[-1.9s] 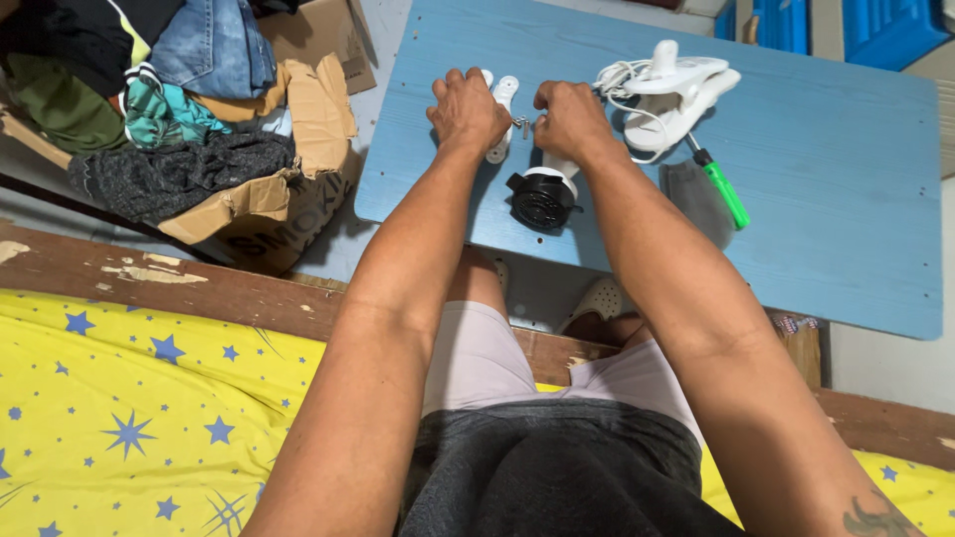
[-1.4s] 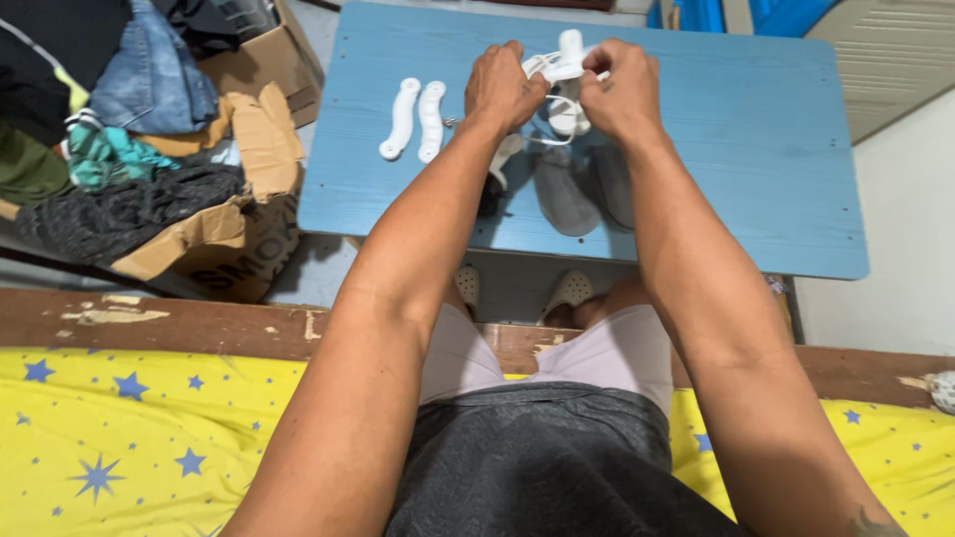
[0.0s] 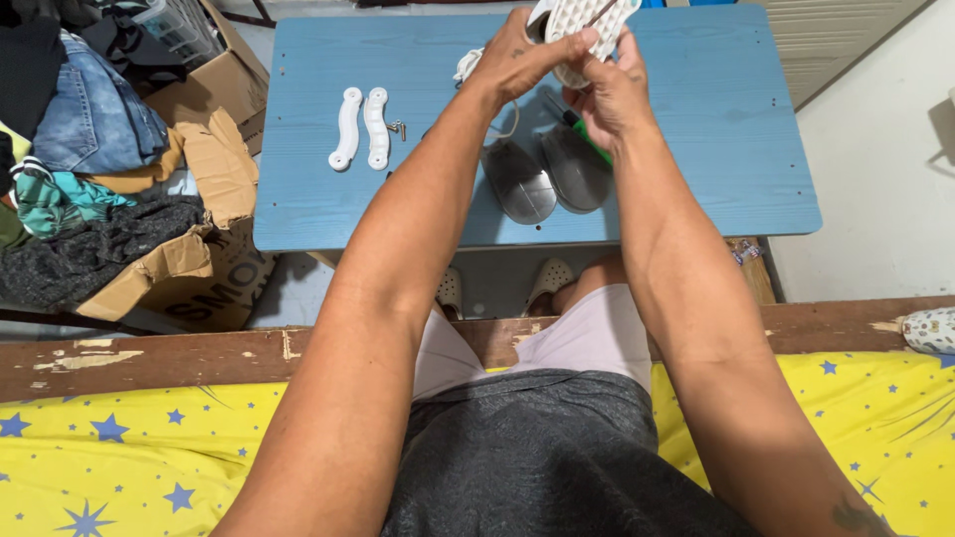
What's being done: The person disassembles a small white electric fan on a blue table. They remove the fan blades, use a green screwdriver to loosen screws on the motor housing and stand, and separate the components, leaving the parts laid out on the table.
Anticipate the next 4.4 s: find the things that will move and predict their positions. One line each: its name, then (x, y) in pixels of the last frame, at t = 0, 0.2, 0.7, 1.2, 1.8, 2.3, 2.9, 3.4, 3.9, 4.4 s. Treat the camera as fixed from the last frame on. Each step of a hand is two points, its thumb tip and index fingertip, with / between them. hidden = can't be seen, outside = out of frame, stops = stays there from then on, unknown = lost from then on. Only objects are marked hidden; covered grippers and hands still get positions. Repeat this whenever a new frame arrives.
white fan clamp base: (582, 25) (593, 30) (669, 37) (707, 70) (700, 84) (690, 88) (668, 91) stops
white power cord with switch: (470, 67) (470, 67) (470, 67) (470, 67) (470, 67) (470, 67) (470, 67) (493, 63) (500, 69) (540, 61)
left hand: (585, 42)/(549, 19) (584, 19)/(579, 37) (677, 66)/(619, 61) (678, 96)/(671, 119) (664, 136)/(630, 100) (645, 135)/(629, 104) (593, 96)/(585, 76) (480, 68)/(470, 63) (481, 88)/(474, 67) (527, 65)/(530, 65)
right hand: (573, 45)/(596, 15) (609, 48)/(612, 13) (631, 99)/(698, 38) (710, 100)/(724, 60) (694, 150)/(714, 88) (702, 131)/(714, 77) (632, 91)/(630, 42) (539, 94)/(532, 67) (545, 98)/(541, 73) (556, 45)/(552, 44)

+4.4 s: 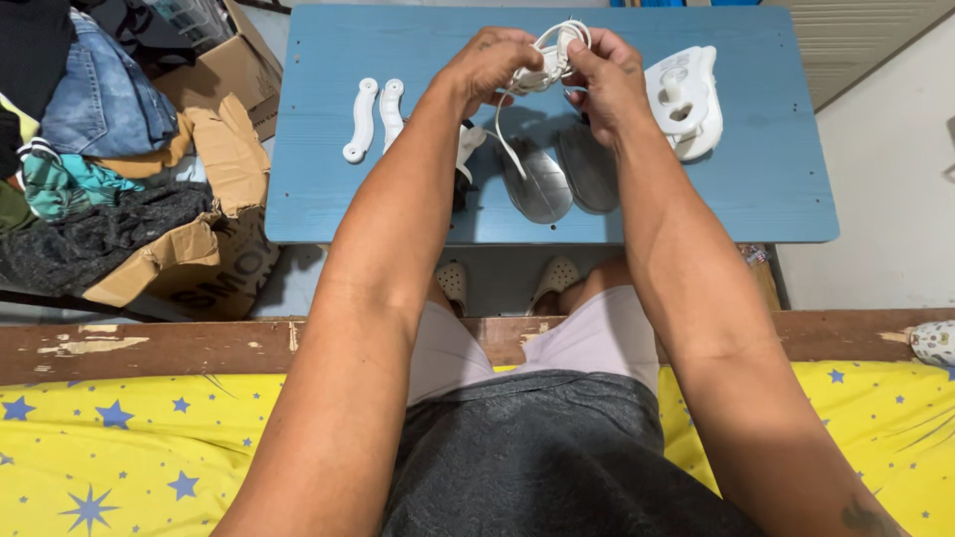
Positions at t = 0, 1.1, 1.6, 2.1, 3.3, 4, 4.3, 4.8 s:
white power cord with switch: (554, 57) (563, 52) (515, 41) (551, 40) (641, 74) (595, 106) (604, 98) (617, 58)
black and white fan motor housing: (466, 161) (466, 161) (466, 161) (466, 161) (466, 161) (461, 162) (465, 161) (487, 64)
left hand: (541, 61)/(544, 61) (559, 67)/(563, 38) (513, 19)/(518, 17) (543, 1)/(564, 24) (597, 108)/(603, 81) (477, 146)/(458, 125) (468, 158)/(456, 142) (496, 62)/(498, 20)
right hand: (571, 40)/(567, 39) (575, 43)/(589, 33) outside/(675, 23) (554, 87)/(547, 69) (640, 39)/(642, 39) (594, 108)/(586, 89) (606, 106)/(595, 83) (636, 50)/(633, 41)

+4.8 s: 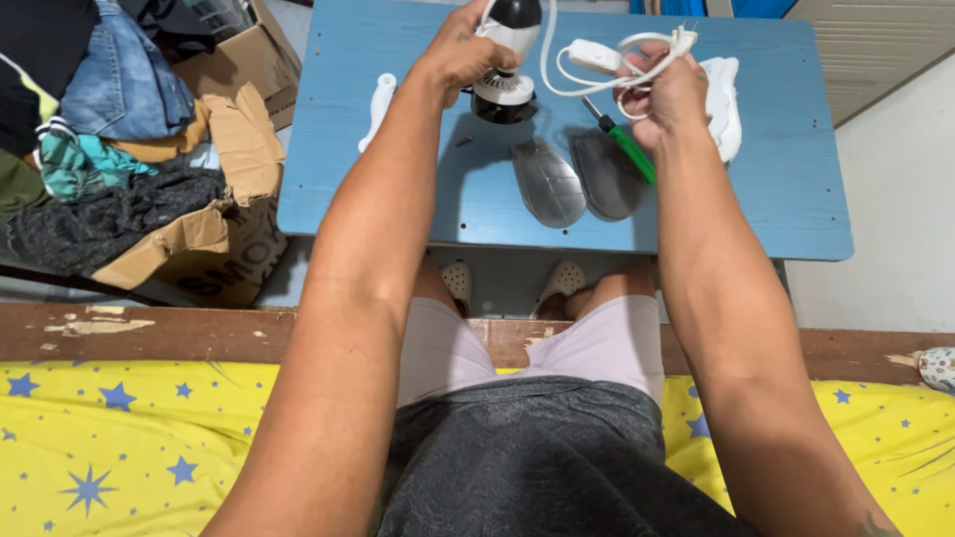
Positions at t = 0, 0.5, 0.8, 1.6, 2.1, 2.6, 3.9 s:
white power cord with switch: (634, 63) (594, 76) (598, 71) (627, 88) (636, 89) (640, 92) (588, 114)
black and white fan motor housing: (506, 63) (511, 61) (514, 64) (514, 66) (514, 66) (514, 66) (551, 63)
left hand: (513, 62)/(516, 19) (522, 74)/(491, 12) (517, 95)/(490, 12) (462, 157)/(455, 121) (456, 108)/(458, 108) (476, 104)/(470, 66) (549, 104)/(505, 18)
right hand: (654, 56)/(651, 47) (600, 74)/(601, 59) (612, 71)/(621, 37) (533, 69)/(546, 59) (544, 76)/(560, 80) (545, 75)/(557, 68) (592, 56)/(605, 35)

